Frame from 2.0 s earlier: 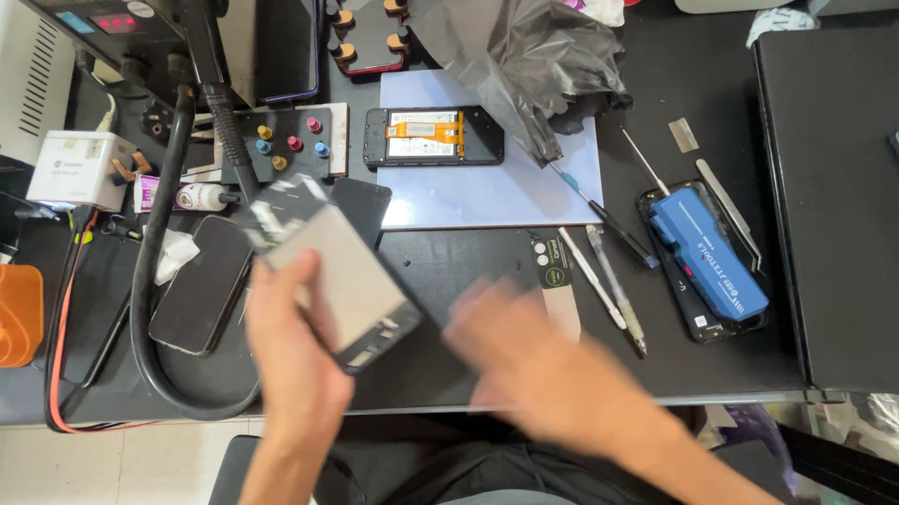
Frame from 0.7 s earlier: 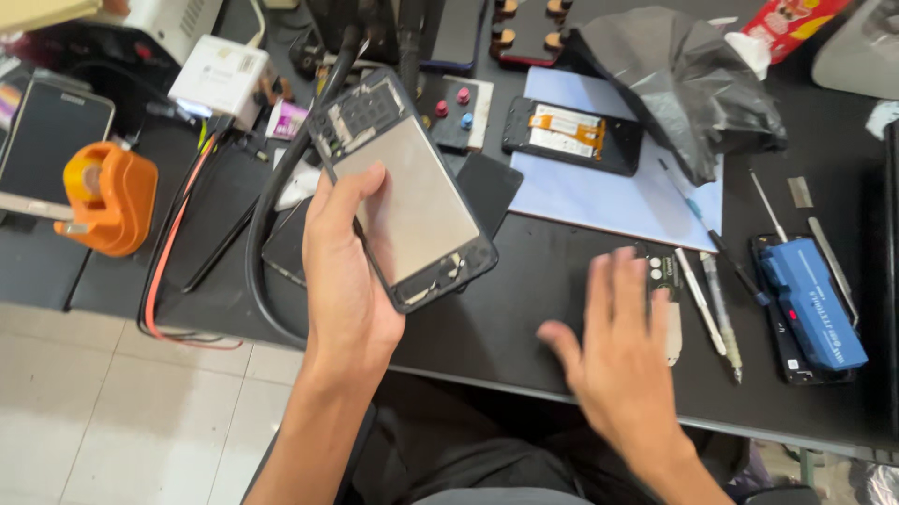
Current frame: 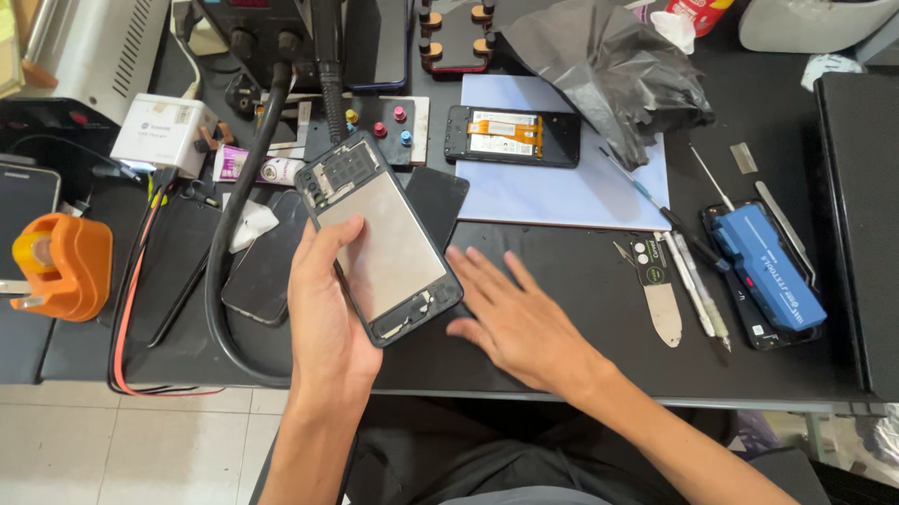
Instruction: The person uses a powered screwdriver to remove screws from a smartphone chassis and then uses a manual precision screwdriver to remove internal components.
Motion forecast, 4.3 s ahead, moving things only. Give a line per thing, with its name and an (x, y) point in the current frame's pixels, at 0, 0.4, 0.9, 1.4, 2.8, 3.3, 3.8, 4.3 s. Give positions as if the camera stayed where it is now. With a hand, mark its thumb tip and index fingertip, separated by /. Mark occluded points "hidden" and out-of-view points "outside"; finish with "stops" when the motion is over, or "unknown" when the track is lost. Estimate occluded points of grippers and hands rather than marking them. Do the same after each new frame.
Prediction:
smartphone chassis with silver plate: (379, 238) (420, 256) (468, 281) (530, 284) stops
black precision screwdriver with silver cap: hidden (312, 263) (312, 263) (312, 263) (312, 263) (342, 223) (423, 230) (564, 223)
left hand: (351, 221)/(358, 189) (391, 234)/(403, 205) (439, 268)/(446, 247) (515, 297)/(520, 272) (484, 290)/(493, 271) (341, 243)/(317, 228) (427, 247)/(404, 233) (494, 244)/(501, 222)
right hand: (454, 330)/(456, 265) (530, 305)/(561, 238) (555, 301)/(570, 245) (741, 251)/(751, 246) (640, 229)/(645, 204) (549, 294)/(530, 281) (583, 276)/(574, 282) (582, 224)/(567, 211)

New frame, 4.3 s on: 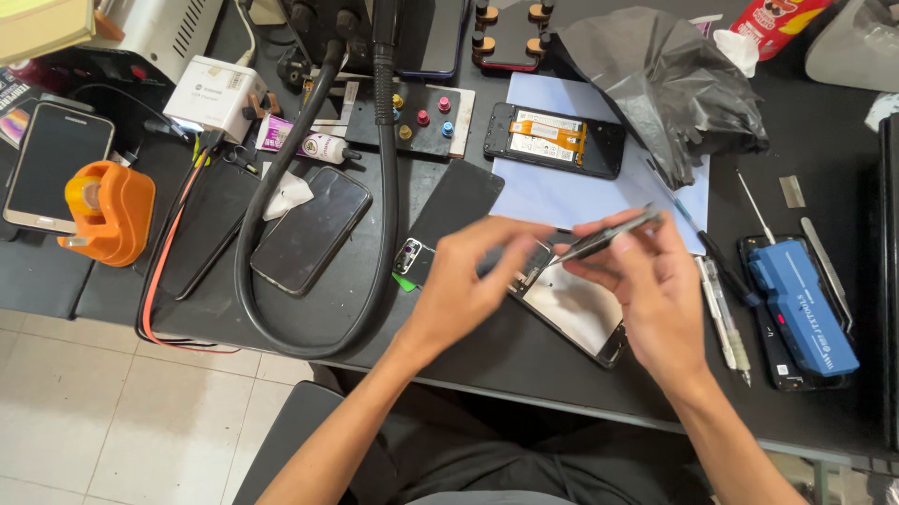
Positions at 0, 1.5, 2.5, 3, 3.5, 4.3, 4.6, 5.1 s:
smartphone chassis with silver plate: (573, 306) (565, 300) (561, 309) (559, 295) (572, 325) stops
black precision screwdriver with silver cap: (604, 236) (581, 248) (569, 293) (565, 303) (556, 290) (557, 288) (556, 291) (560, 300)
left hand: (530, 248)/(541, 226) (552, 333)/(544, 240) (549, 351)/(538, 257) (542, 340)/(528, 247) (553, 358)/(542, 265) (555, 358)/(547, 266) (559, 355)/(553, 274) (546, 339)/(552, 286)
right hand: (624, 238)/(610, 224) (568, 277)/(614, 232) (550, 311)/(577, 276) (551, 316)/(579, 298) (561, 298)/(569, 287) (571, 303)/(578, 291) (568, 306)/(574, 294) (559, 306)/(574, 292)

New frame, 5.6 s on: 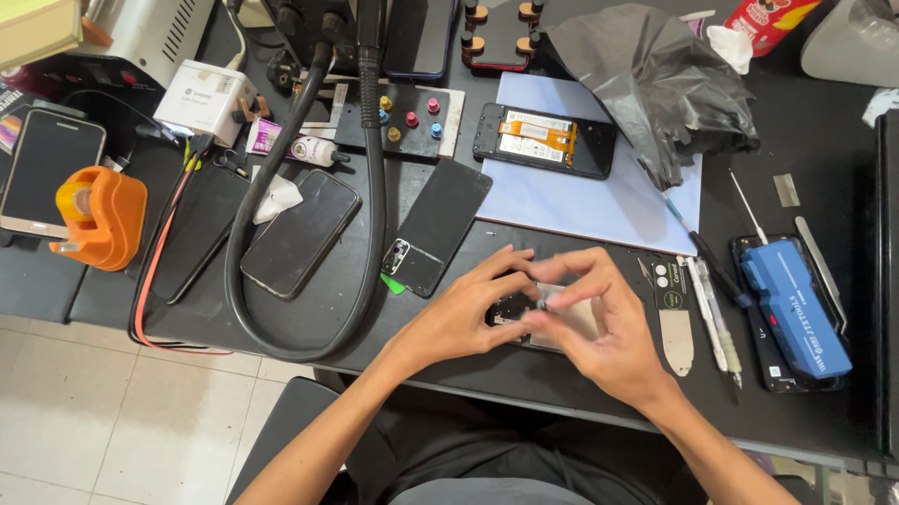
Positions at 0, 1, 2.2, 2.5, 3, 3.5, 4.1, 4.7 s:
black precision screwdriver with silver cap: (545, 303) (540, 294) (597, 257) (596, 256) (591, 259) (592, 261) (576, 271) (567, 276)
black phone back cover: (437, 227) (437, 227) (437, 227) (433, 198) (415, 195) (409, 228) (394, 234) (394, 234)
left hand: (531, 331)/(535, 294) (528, 323)/(532, 291) (495, 270)/(489, 258) (471, 253)/(468, 234) (436, 224)/(432, 212) (426, 301)/(382, 253) (436, 334)/(401, 287) (439, 326)/(418, 286)
right hand: (535, 321)/(557, 298) (554, 305)/(562, 291) (615, 259)/(655, 238) (616, 255)/(652, 240) (612, 257)/(647, 236) (612, 261)/(646, 238) (595, 268)/(624, 244) (588, 273)/(611, 247)

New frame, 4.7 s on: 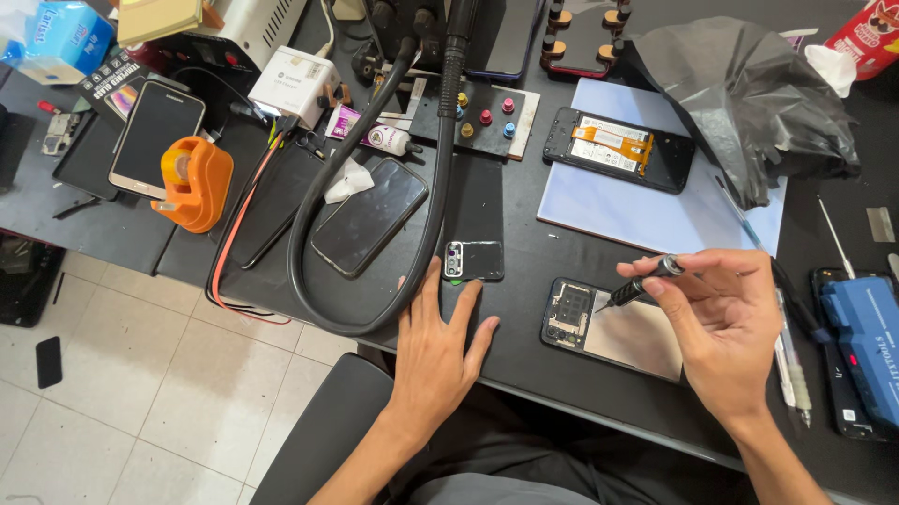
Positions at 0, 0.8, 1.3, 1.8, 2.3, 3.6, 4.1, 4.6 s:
black precision screwdriver with silver cap: (635, 286) (636, 286) (641, 286) (678, 283) (696, 275) (623, 264) (630, 265) (620, 267)
black phone back cover: (475, 217) (475, 217) (475, 217) (479, 201) (482, 188) (495, 236) stops
green plastic pry card: (457, 283) (471, 292) (504, 358) (539, 150) (515, 121) stops
left hand: (494, 322)/(477, 280) (496, 338)/(470, 286) (487, 394)/(493, 368) (522, 181)/(530, 158) (516, 230)/(506, 192) (579, 326)/(579, 309) (583, 336)/(583, 320) (593, 335)/(584, 320)
right hand: (658, 285)/(687, 261) (659, 285)/(687, 261) (660, 289)/(690, 262) (700, 289)/(735, 263) (719, 277)/(757, 258) (611, 281)/(644, 259) (613, 281)/(646, 259) (607, 285)/(641, 261)

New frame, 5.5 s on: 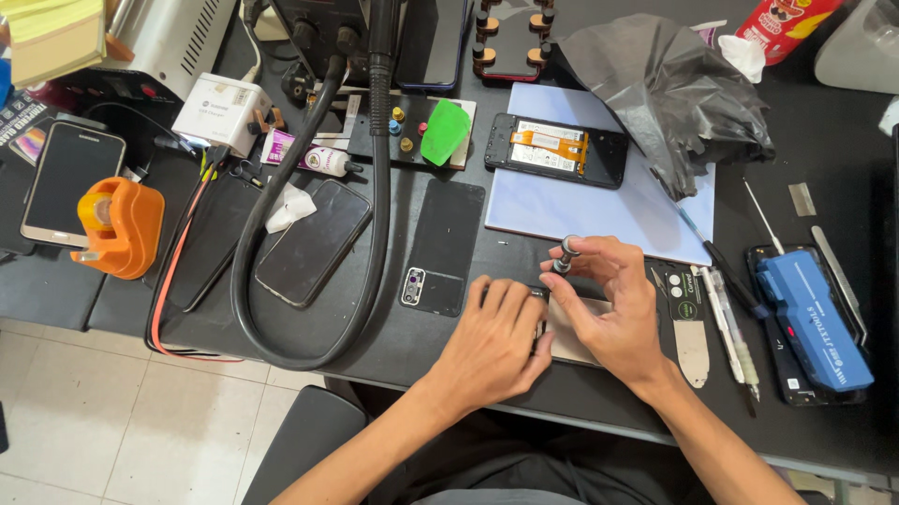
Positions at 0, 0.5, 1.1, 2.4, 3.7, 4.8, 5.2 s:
black precision screwdriver with silver cap: (563, 260) (565, 259) (568, 262) (574, 269) (590, 265) (602, 287) (582, 355)
left hand: (548, 339)/(534, 313) (550, 341)/(536, 314) (550, 338)/(535, 320) (547, 334)/(531, 312) (541, 300)/(533, 295) (523, 468)/(541, 454) (550, 461)/(557, 448)
right hand: (551, 283)/(578, 243) (552, 281)/(578, 243) (555, 283)/(583, 243) (561, 290)/(596, 243) (583, 277)/(624, 231) (592, 305)/(619, 257) (585, 354)/(550, 332)

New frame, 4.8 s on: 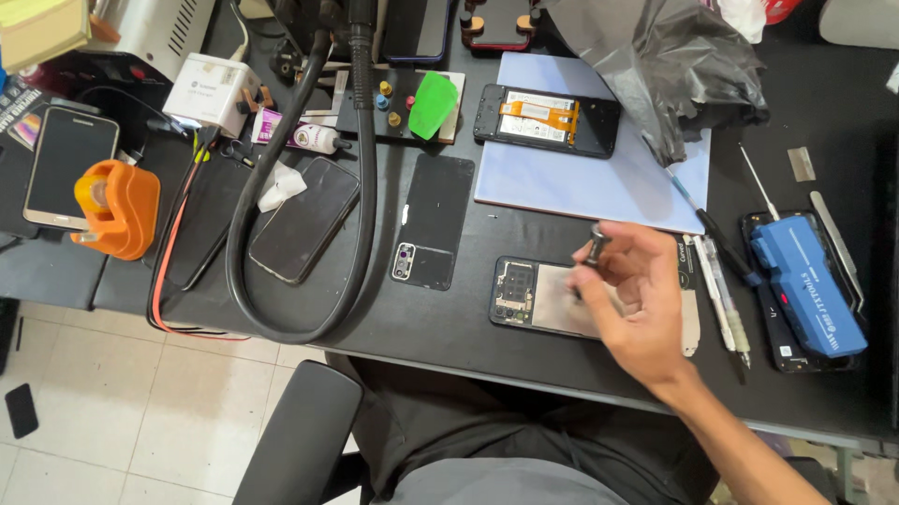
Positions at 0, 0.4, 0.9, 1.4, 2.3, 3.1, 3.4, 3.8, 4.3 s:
black precision screwdriver with silver cap: (590, 260) (570, 329) (556, 304) (534, 295) (555, 318) (526, 306) (529, 261) (524, 265) (519, 272)
left hand: (513, 441)/(531, 427) (540, 434)/(547, 421) (572, 443)/(572, 435) outside (538, 343)/(512, 250) (536, 343)/(507, 246) (535, 339)/(476, 226) (459, 263)/(461, 267) (476, 276)/(478, 269)
right hand: (580, 279)/(606, 229) (574, 328)/(538, 307) (569, 303)/(527, 299) (541, 306)/(526, 294) (564, 324)/(535, 306) (539, 319)/(532, 299) (528, 278)/(521, 246) (526, 285)/(533, 264) (520, 293)/(527, 274)

